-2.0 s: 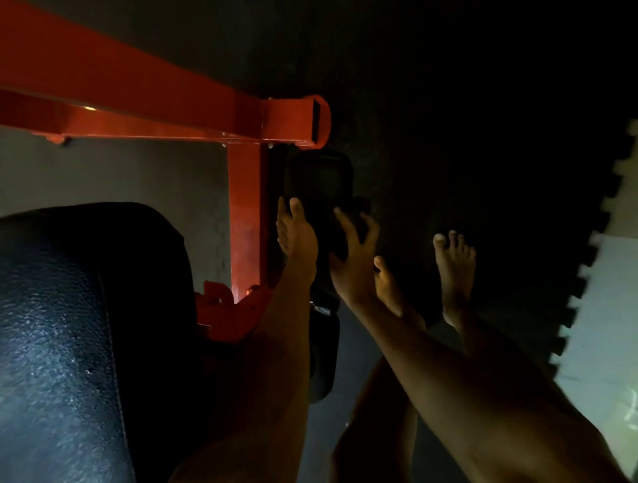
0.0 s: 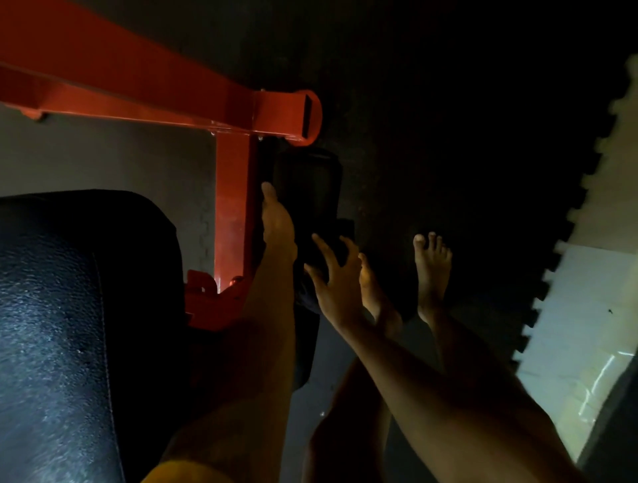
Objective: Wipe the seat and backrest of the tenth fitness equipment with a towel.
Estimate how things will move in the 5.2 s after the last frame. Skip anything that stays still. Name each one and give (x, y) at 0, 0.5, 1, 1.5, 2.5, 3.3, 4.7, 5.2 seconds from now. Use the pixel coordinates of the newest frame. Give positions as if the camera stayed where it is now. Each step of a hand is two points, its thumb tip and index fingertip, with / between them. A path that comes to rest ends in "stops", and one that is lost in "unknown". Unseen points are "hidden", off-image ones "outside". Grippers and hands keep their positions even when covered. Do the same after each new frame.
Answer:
dark navy and purple towel: hidden hidden (332, 202) (341, 186) (329, 248) (334, 194) (331, 186) (357, 269)

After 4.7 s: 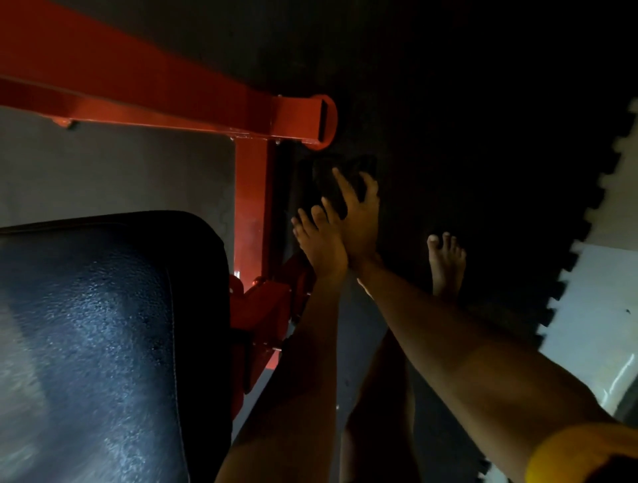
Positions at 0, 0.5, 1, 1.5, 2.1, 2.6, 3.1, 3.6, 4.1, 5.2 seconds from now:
dark navy and purple towel: (349, 191) (376, 272) (371, 373) outside outside (92, 324) (87, 301) (83, 283) (121, 281) (84, 301)
right hand: (321, 199)/(338, 172) (354, 281)/(353, 240) (362, 408)/(339, 328) outside outside (49, 332)/(10, 254) (23, 295)/(47, 206) outside/(53, 204) (0, 202)/(94, 199) (70, 330)/(20, 254)

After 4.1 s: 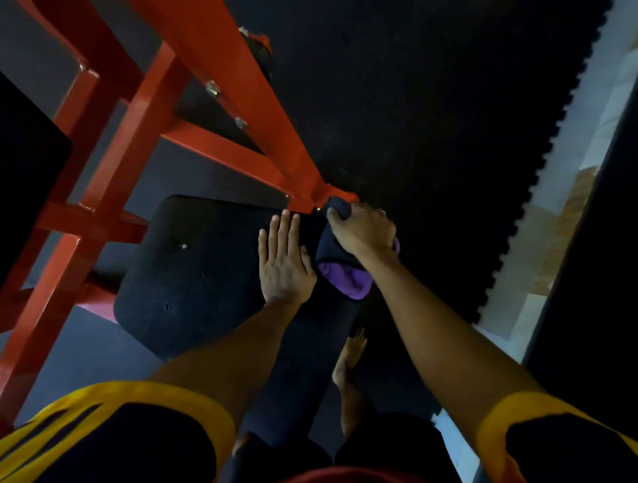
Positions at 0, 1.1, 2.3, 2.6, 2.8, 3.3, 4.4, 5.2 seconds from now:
dark navy and purple towel: (349, 251) (348, 253) (353, 311) (333, 305) (330, 304) (320, 322) (322, 305) (318, 363)
left hand: (301, 249)/(289, 216) (300, 245)/(291, 217) (305, 256)/(293, 228) (293, 278)/(285, 244) (282, 284)/(277, 252) (281, 285)/(277, 252) (282, 281)/(275, 249) (267, 340)/(265, 307)
right hand: (329, 209)/(345, 218) (327, 263)/(333, 229) (348, 290)/(379, 272) (306, 311)/(319, 282) (313, 297)/(327, 267) (303, 318)/(319, 288) (294, 313)/(319, 284) (310, 353)/(355, 348)

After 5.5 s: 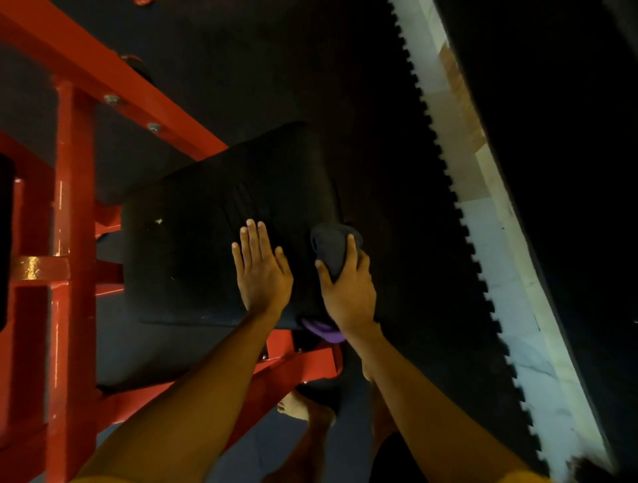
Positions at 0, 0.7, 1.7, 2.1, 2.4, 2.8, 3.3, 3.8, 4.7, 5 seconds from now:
dark navy and purple towel: (332, 277) (327, 303) (307, 307) (309, 282) (308, 288) (304, 279) (284, 218) (267, 208) (248, 193) (260, 191)
left hand: (275, 249)/(256, 227) (276, 257)/(258, 231) (270, 269)/(251, 239) (266, 267)/(250, 241) (267, 272)/(247, 243) (261, 266)/(235, 242) (243, 235)/(220, 219) (241, 232)/(214, 218) (244, 233)/(214, 220) (238, 226)/(211, 218)
right hand: (320, 260)/(354, 235) (311, 300)/(344, 286) (293, 324)/(301, 290) (291, 271)/(303, 238) (307, 289)/(302, 257) (298, 284)/(280, 254) (278, 223)/(261, 196) (251, 210)/(236, 187) (233, 204)/(211, 182) (258, 197)/(229, 181)

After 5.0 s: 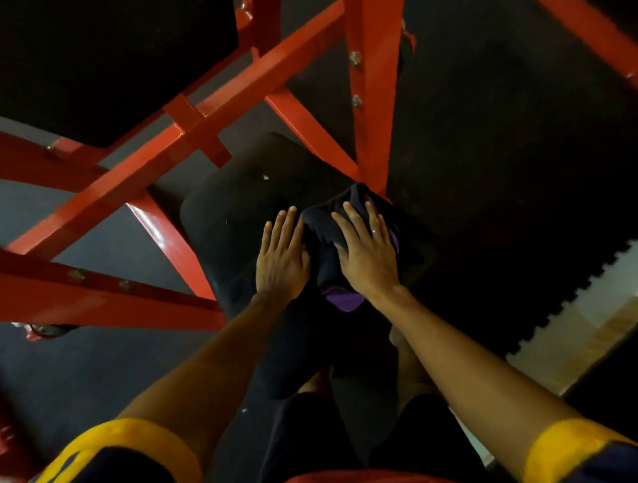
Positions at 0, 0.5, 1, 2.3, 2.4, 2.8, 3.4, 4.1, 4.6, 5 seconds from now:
dark navy and purple towel: (347, 246) (350, 206) (347, 199) (324, 184) (324, 190) (311, 214) (300, 252) (256, 299) (259, 320) (255, 318)
left hand: (304, 247)/(298, 218) (308, 213)/(296, 185) (308, 213)/(294, 184) (300, 214)/(272, 194) (295, 215)/(265, 200) (268, 239)/(241, 240) (256, 305)/(228, 317) (249, 362)/(251, 359) (255, 367)/(263, 364) (243, 377)/(257, 368)
right hand: (340, 248)/(339, 214) (351, 191)/(361, 170) (346, 178)/(353, 166) (303, 193)/(285, 170) (306, 201)/(287, 183) (294, 226)/(264, 208) (299, 270)/(263, 268) (247, 325)/(221, 320) (242, 363)/(238, 345) (229, 358)/(229, 336)

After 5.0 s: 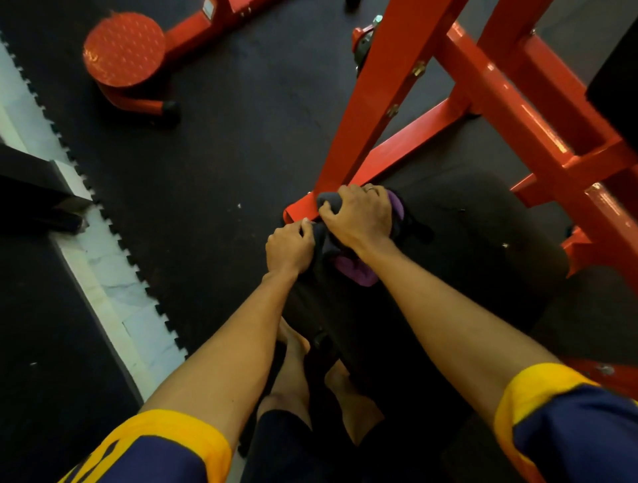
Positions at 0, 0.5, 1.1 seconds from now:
dark navy and purple towel: (359, 234) (347, 246) (348, 242)
left hand: (303, 218)/(306, 230) (292, 227)/(303, 229) (278, 228)/(295, 237)
right hand: (326, 207)/(343, 206) (312, 238)/(325, 212) (320, 217)/(332, 208)

